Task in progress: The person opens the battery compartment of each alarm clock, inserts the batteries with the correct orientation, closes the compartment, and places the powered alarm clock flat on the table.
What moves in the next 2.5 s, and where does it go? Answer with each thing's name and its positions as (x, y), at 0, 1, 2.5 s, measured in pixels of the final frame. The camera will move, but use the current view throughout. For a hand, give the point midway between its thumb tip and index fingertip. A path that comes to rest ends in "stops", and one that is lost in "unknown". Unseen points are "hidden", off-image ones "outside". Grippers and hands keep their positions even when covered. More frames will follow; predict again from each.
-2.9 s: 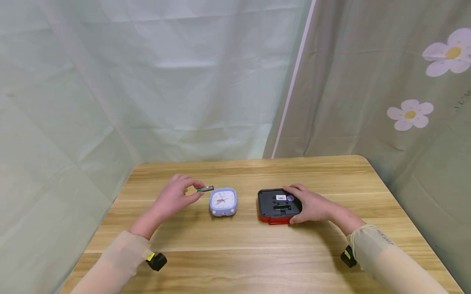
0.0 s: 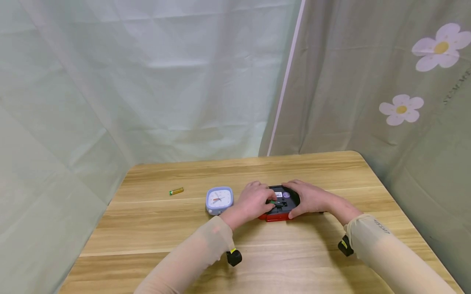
left hand: (267, 204) (269, 207) (261, 211)

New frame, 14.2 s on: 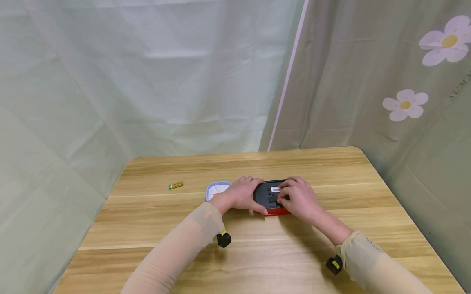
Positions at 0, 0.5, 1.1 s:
right hand: (271, 202) (271, 202) (285, 186)

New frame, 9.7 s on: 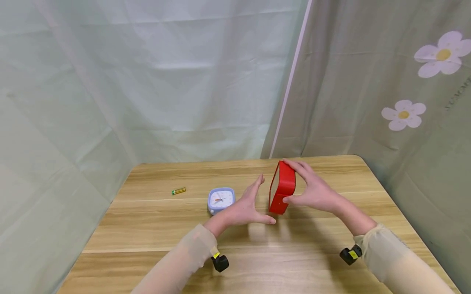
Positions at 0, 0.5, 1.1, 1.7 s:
right hand: (275, 180) (283, 177) (284, 178) (287, 180)

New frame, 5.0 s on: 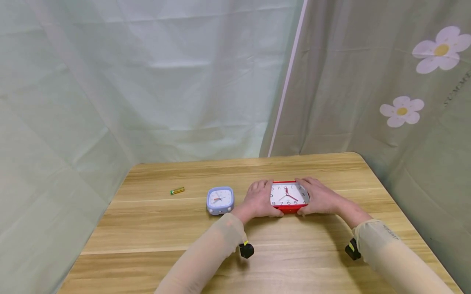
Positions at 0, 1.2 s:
left hand: (270, 196) (236, 190)
right hand: (289, 195) (275, 190)

